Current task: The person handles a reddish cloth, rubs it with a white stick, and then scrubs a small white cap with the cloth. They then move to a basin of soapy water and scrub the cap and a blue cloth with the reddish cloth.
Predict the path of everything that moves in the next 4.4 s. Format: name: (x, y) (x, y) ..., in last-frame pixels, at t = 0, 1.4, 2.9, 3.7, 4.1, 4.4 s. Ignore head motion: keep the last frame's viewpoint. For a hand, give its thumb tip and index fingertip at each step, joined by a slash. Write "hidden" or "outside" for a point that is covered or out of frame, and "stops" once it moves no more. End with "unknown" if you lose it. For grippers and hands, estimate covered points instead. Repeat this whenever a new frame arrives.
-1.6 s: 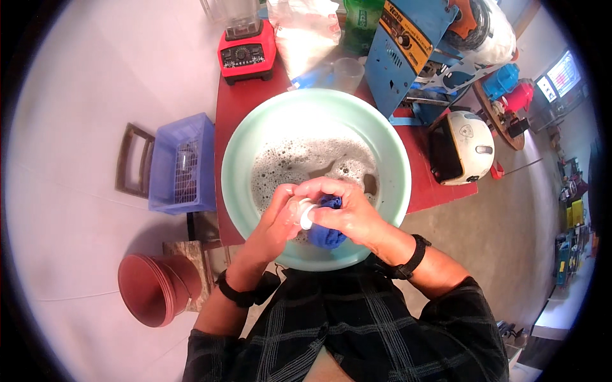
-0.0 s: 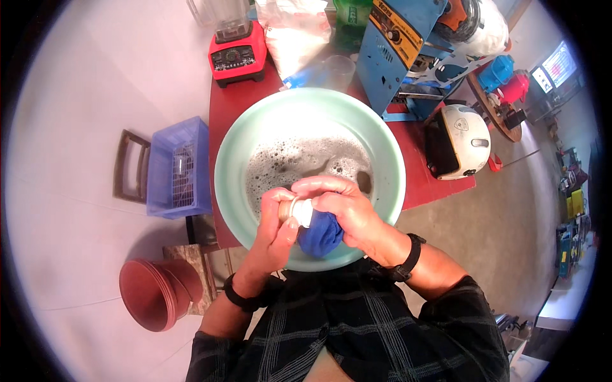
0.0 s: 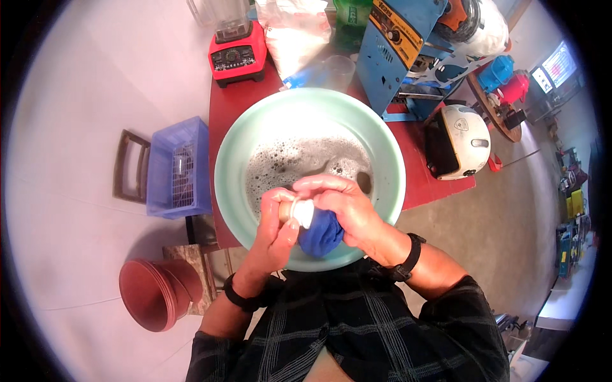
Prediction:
small clear bottle with white cap: (298, 212) (277, 189) (302, 207) (326, 213) stops
blue cloth: (320, 232) (294, 206) (326, 201) (346, 204) stops
left hand: (295, 220)/(293, 196) (285, 201)/(284, 181) (319, 213)/(299, 194) (342, 219)/(321, 199) (338, 219)/(322, 197) (335, 217)/(321, 194)
right hand: (315, 204)/(297, 189) (289, 194)/(283, 183) (315, 190)/(306, 188) (334, 203)/(326, 196) stops

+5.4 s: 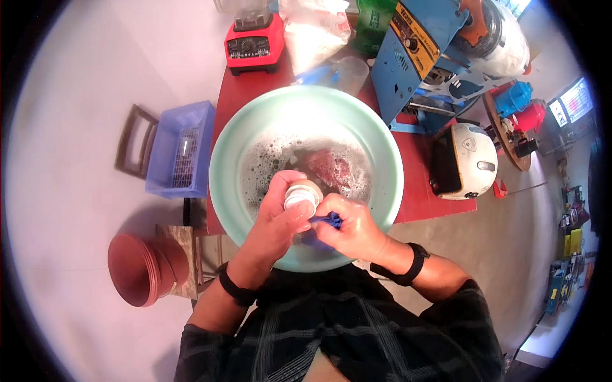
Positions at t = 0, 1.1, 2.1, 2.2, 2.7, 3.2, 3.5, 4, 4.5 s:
small clear bottle with white cap: (303, 196) (281, 186) (287, 181) (287, 180) (300, 191) (296, 178) (297, 185) (300, 191) (300, 191)
blue cloth: (323, 230) (311, 218) (313, 222) (314, 222) (323, 216) (317, 216) (319, 220) (321, 228) (322, 231)
left hand: (305, 205)/(303, 180) (274, 179)/(283, 169) (279, 174)/(287, 165) (281, 173)/(288, 164) (303, 185)/(305, 178) (295, 174)/(298, 164) (299, 183)/(300, 172) (301, 190)/(300, 177) (302, 187)/(302, 177)
right hand: (319, 220)/(323, 216) (307, 197)/(311, 193) (309, 198)/(316, 189) (311, 199)/(319, 188) (316, 181)/(312, 175) (311, 182)/(304, 168) (311, 186)/(299, 174) (314, 187)/(300, 174) (316, 186)/(302, 175)

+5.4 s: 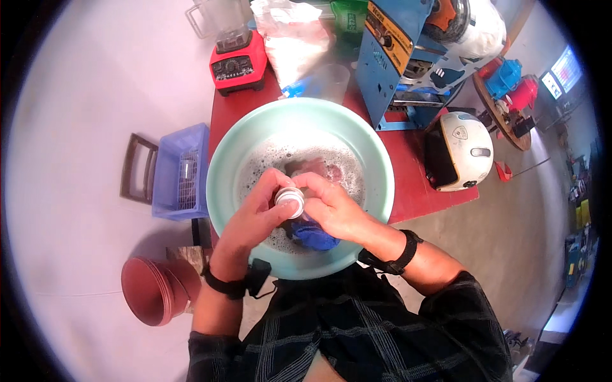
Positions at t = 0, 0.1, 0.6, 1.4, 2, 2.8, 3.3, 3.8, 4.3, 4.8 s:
small clear bottle with white cap: (290, 200) (286, 204) (292, 196) (291, 205) (274, 200) (283, 195) (249, 184) (252, 185) (259, 171) (259, 171)
blue cloth: (316, 234) (313, 236) (307, 239) (315, 240) (290, 245) (294, 243) (318, 189) (320, 202) (274, 196) (282, 195)
left hand: (294, 203)/(292, 189) (292, 208)/(292, 193) (288, 187)/(295, 182) (289, 198)/(291, 194) (272, 194)/(274, 190) (280, 185)/(293, 178) (240, 172)/(251, 175) (242, 174)/(253, 175) (254, 165)/(268, 164) (252, 164)/(265, 158)
right hand: (304, 203)/(291, 188) (302, 207)/(290, 193) (300, 207)/(286, 182) (307, 205)/(291, 186) (289, 208)/(276, 184) (293, 204)/(284, 189) (295, 157)/(309, 142) (301, 177)/(297, 169) (269, 188)/(273, 166) (282, 176)/(282, 171)

